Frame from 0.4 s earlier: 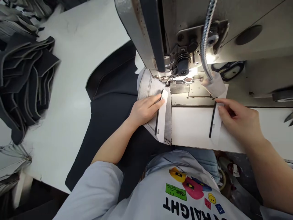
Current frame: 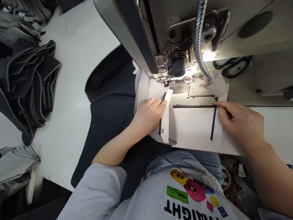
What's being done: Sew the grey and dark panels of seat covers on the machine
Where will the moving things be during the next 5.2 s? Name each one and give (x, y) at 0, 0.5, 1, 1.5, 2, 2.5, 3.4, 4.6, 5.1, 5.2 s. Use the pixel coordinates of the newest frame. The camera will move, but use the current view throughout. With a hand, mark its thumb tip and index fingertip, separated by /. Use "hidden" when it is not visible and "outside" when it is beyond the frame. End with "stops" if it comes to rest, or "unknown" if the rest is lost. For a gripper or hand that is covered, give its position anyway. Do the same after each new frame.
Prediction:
white plastic strip with black edge: (165, 115) (170, 114) (177, 112) (174, 110) (168, 113) (168, 113) (167, 114) (155, 114) (172, 107) (171, 105)
white plastic strip with black edge: (219, 116) (212, 123) (212, 122) (212, 122) (212, 122) (212, 122) (173, 114) (192, 123) (189, 125) (188, 123)
left hand: (157, 108)/(165, 104) (160, 102)/(165, 95) (159, 97)/(162, 100) (160, 94)/(162, 96) (158, 93)/(164, 93) (165, 102)/(167, 90) (167, 109)/(164, 90) (157, 121)/(160, 106) (155, 107)/(164, 94) (157, 105)/(167, 94)
right hand: (225, 108)/(216, 104) (215, 112)/(205, 110) (216, 113)/(207, 111) (216, 113)/(206, 111) (216, 113)/(207, 110) (216, 113)/(207, 111) (169, 107)/(175, 104) (185, 112)/(183, 112) (187, 116)/(181, 116) (187, 116)/(180, 116)

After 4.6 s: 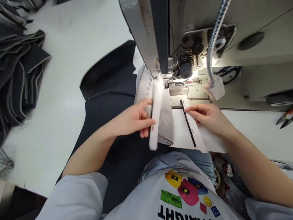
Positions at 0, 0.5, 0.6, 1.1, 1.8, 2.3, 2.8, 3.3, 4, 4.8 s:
white plastic strip with black edge: (156, 114) (171, 107) (171, 106) (164, 112) (165, 114) (164, 114) (165, 114) (167, 120) (156, 121) (170, 109)
white plastic strip with black edge: (191, 123) (188, 125) (187, 124) (184, 127) (184, 126) (189, 126) (183, 122) (172, 120) (166, 122) (171, 123)
left hand: (159, 120)/(160, 106) (155, 107)/(164, 95) (158, 105)/(167, 95) (158, 103)/(166, 101) (163, 107)/(166, 92) (163, 99)/(165, 91) (159, 101)/(167, 98) (162, 107)/(166, 104) (161, 103)/(165, 98) (171, 109)/(166, 119)
right hand: (185, 112)/(183, 113) (187, 116)/(181, 117) (186, 116)/(180, 116) (184, 118)/(176, 117) (184, 117)/(176, 114) (185, 112)/(177, 109) (183, 112)/(182, 95) (171, 114)/(170, 95) (163, 115)/(166, 114) (169, 120)/(176, 120)

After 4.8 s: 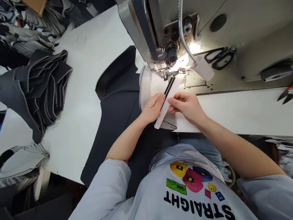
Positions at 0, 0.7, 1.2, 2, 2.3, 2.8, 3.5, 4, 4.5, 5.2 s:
white plastic strip with black edge: (166, 94) (165, 89) (166, 85) (151, 96) (166, 101) (167, 102) (169, 103) (167, 103) (165, 101) (165, 102)
white plastic strip with black edge: (167, 103) (165, 98) (173, 100) (194, 104) (176, 114) (181, 115) (184, 107) (171, 107) (168, 100) (166, 99)
dark and grey seat cover panel: (122, 110) (122, 110) (122, 110) (122, 110) (122, 110) (121, 106) (121, 106) (120, 104) stops
left hand: (166, 91)/(165, 105) (164, 90)/(161, 104) (164, 96)/(160, 101) (152, 90)/(152, 92) (160, 96)/(165, 96) (158, 95)/(167, 88) (168, 96)/(167, 83) (167, 102)/(167, 83) (169, 109)/(166, 78) (168, 109)/(166, 78)
right hand: (164, 98)/(172, 102) (162, 93)/(172, 98) (172, 97)/(180, 101) (187, 103)/(187, 105) (180, 114)/(175, 117) (187, 115)/(184, 119) (190, 108)/(183, 111) (177, 109)/(175, 114) (170, 105)/(172, 110) (169, 104)/(170, 109)

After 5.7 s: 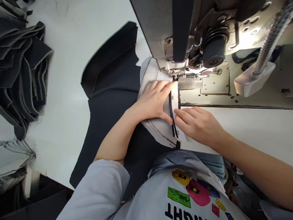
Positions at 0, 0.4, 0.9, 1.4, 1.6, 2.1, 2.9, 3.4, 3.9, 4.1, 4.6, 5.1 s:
white plastic strip with black edge: (172, 110) (171, 110) (171, 110) (175, 111) (170, 107) (174, 110) (175, 110) (174, 111) (176, 104) (175, 99) (175, 98) (175, 92)
white plastic strip with black edge: (176, 110) (175, 110) (176, 110) (250, 108) (249, 105) stops
dark and grey seat cover panel: (115, 106) (115, 105) (116, 107) (115, 110) (115, 110) (116, 111) (116, 109) (115, 106) (115, 100) (117, 100) (115, 100) (118, 97)
left hand: (174, 121)/(177, 83) (174, 121)/(176, 86) (174, 122)/(176, 84) (171, 109)/(174, 91) (172, 96)/(173, 94) (170, 98)/(175, 90) (170, 98)/(174, 88) (173, 99)/(175, 86) (176, 96)/(174, 81) (172, 108)/(177, 95) (174, 111)/(177, 96) (171, 109)/(176, 104)
right hand: (179, 118)/(180, 122) (179, 117)/(179, 121) (180, 118)/(182, 123) (245, 120)/(233, 123) (229, 122)/(219, 122) (188, 125)/(171, 118) (190, 125)/(174, 117) (184, 126)/(169, 118) (178, 125)/(167, 115) (172, 127)/(166, 119) (174, 127)/(168, 123) (180, 122)/(175, 120)

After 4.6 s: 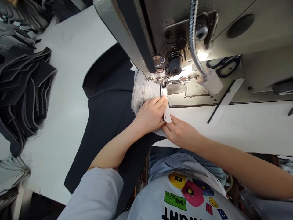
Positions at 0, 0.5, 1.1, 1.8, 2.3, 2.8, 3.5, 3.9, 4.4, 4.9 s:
white plastic strip with black edge: (165, 101) (164, 97) (164, 98) (165, 98) (165, 98) (165, 98) (164, 100) (165, 97) (164, 89) (165, 90)
dark and grey seat cover panel: (112, 107) (114, 104) (114, 109) (114, 110) (114, 111) (115, 111) (113, 108) (112, 107) (111, 97) (112, 93)
left hand: (164, 113)/(167, 100) (163, 111)/(167, 108) (162, 124)/(167, 112) (161, 119)/(166, 112) (157, 121)/(167, 112) (158, 122)/(168, 113) (161, 119)/(166, 113) (162, 118)/(167, 112) (161, 102)/(166, 99) (160, 92)/(162, 93)
right hand: (166, 127)/(161, 124) (170, 122)/(167, 121) (171, 125)/(168, 124) (169, 124)/(165, 122) (169, 120)/(165, 119) (167, 120)/(167, 121) (171, 129)/(170, 129) (169, 129)/(168, 125) (171, 113)/(166, 109) (170, 102)/(167, 99)

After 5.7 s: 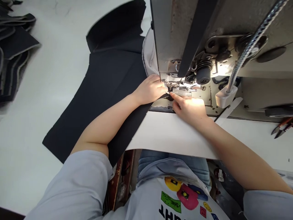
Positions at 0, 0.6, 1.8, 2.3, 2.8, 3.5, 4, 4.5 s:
white plastic strip with black edge: hidden hidden (148, 102) (144, 109) stops
white plastic strip with black edge: (228, 111) (228, 111) (225, 107) (231, 123) (249, 123) stops
dark and grey seat cover panel: (113, 82) (110, 79) (71, 126) (69, 178) stops
left hand: (167, 89)/(162, 94) (166, 87)/(164, 92) (125, 118)/(125, 107) unknown
right hand: (175, 102)/(172, 94) (176, 102)/(173, 96) (227, 111)/(226, 101) (201, 107)/(197, 96) (200, 107)/(194, 98) (199, 109)/(191, 104) (191, 120)/(181, 117) (190, 119)/(182, 105)

